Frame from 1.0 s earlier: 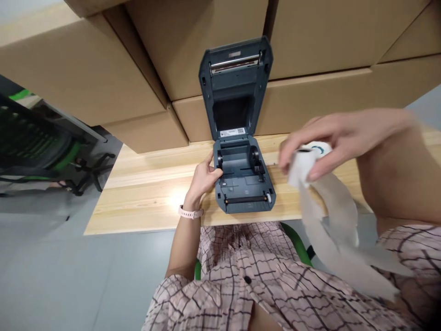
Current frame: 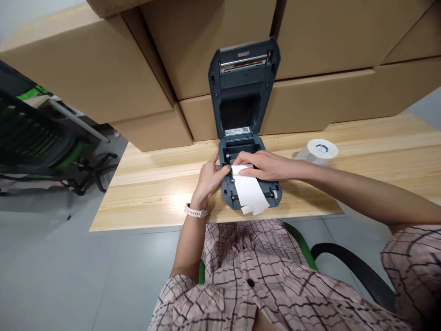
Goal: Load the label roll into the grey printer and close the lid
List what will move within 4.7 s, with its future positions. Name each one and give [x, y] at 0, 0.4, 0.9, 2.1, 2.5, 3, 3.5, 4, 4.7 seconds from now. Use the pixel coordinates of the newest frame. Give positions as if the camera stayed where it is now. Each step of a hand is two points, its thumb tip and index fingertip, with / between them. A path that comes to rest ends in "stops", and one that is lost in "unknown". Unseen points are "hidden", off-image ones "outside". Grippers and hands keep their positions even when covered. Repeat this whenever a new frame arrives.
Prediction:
grey label printer with hinged lid: [243, 143] [243, 143] [243, 143] [243, 143] [247, 147] [245, 167] [245, 164] [247, 168] [249, 148]
left hand: [229, 167]/[224, 150] [230, 164]/[221, 149] [252, 195]/[252, 180] [268, 216]/[261, 188] [211, 207]/[213, 185] [242, 182]/[218, 157] [257, 224]/[260, 216] [243, 221]/[245, 205] [222, 153]/[215, 142]
right hand: [240, 173]/[236, 170] [243, 182]/[233, 171] [248, 188]/[235, 171] unknown

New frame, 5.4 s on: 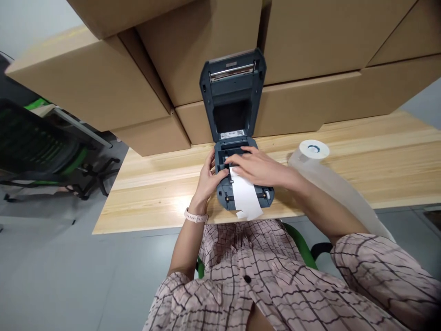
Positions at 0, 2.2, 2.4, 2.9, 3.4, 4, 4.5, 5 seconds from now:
small white paper roll: [238, 172] hidden hidden hidden hidden [274, 157] stops
large white label roll: [311, 154] [262, 154] [240, 161] stops
left hand: [230, 170]/[219, 148] [224, 170]/[213, 147] [224, 171]/[213, 147] [223, 171]/[212, 147] [223, 171]/[214, 147] [223, 171]/[218, 149] [225, 170]/[219, 152] [245, 204]/[212, 175]
right hand: [234, 168]/[226, 167] [260, 175]/[245, 155] [241, 175]/[235, 159] [239, 178]/[236, 164] [234, 179]/[226, 163] [241, 214]/[231, 194] [239, 218]/[231, 195] [291, 28]/[255, 40]

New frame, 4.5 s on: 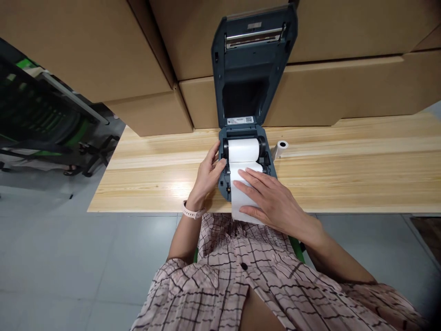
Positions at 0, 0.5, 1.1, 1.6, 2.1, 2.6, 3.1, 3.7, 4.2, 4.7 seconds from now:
grey label printer with hinged lid: [243, 131] [244, 132] [247, 160] [245, 160] [247, 163] [246, 160] [248, 165] [249, 159] [245, 142] [242, 130]
left hand: [228, 158]/[223, 138] [247, 196]/[214, 162] [221, 181]/[202, 158] [235, 174]/[215, 151] [234, 204]/[221, 193] [245, 213]/[235, 220] [210, 193]/[217, 194] [220, 189]/[217, 164] [205, 122]/[212, 110] [227, 159]/[220, 138]
right hand: [239, 209]/[233, 185] outside [266, 177]/[251, 161] [267, 177]/[253, 166] [265, 175]/[257, 163] [267, 176]/[250, 168] [267, 191]/[259, 162] [287, 191]/[279, 159] unknown

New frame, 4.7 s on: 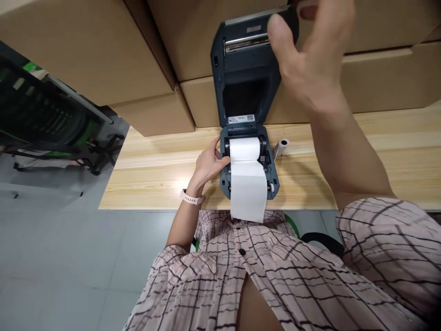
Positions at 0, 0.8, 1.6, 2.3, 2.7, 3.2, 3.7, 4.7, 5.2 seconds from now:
small white paper roll: [281, 147] [281, 147] [281, 147] [266, 149] [248, 161] [252, 160] [252, 160] [244, 162] [245, 162]
large white label roll: [245, 149] [313, 152] [322, 151] stops

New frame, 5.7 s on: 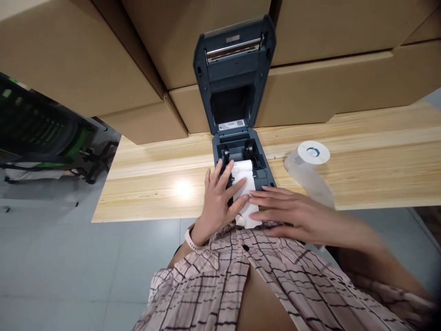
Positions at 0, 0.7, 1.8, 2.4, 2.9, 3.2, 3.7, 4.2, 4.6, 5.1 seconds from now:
grey label printer with hinged lid: [234, 135] [238, 138] [241, 158] [243, 164] [243, 163] [243, 163] [242, 165] [243, 150] [234, 136] [234, 136]
left hand: [244, 190]/[245, 178] [247, 227]/[252, 204] [233, 240]/[241, 222] [244, 188]/[212, 154] [255, 226]/[255, 211] [250, 212]/[258, 215] [211, 194]/[207, 169] [225, 160]/[215, 144] [228, 165]/[214, 145] [228, 166]/[217, 142]
right hand: [261, 221]/[243, 214] [303, 37]/[249, 56] [272, 170]/[246, 162] [258, 190]/[272, 150] [259, 189]/[267, 151] [259, 189]/[270, 152] [248, 200]/[240, 181] [277, 140]/[278, 49] [239, 96]/[234, 74] [235, 170]/[228, 168]

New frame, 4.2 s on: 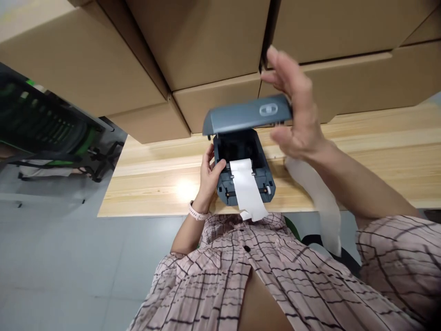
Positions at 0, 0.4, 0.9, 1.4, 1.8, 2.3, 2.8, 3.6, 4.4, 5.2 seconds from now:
grey label printer with hinged lid: [242, 147] [234, 134] stops
small white paper roll: [240, 166] [240, 166] [240, 167] [284, 117] [268, 133] stops
large white label roll: [296, 165] [296, 165] [296, 165] [296, 165] [296, 165] [299, 156] [266, 157] [236, 158] [238, 154] [238, 154]
right hand: [270, 135]/[269, 52] [237, 96]/[233, 75] [235, 168]/[228, 166] [283, 122]/[271, 111] [283, 130]/[272, 114] [297, 174]/[281, 156] unknown

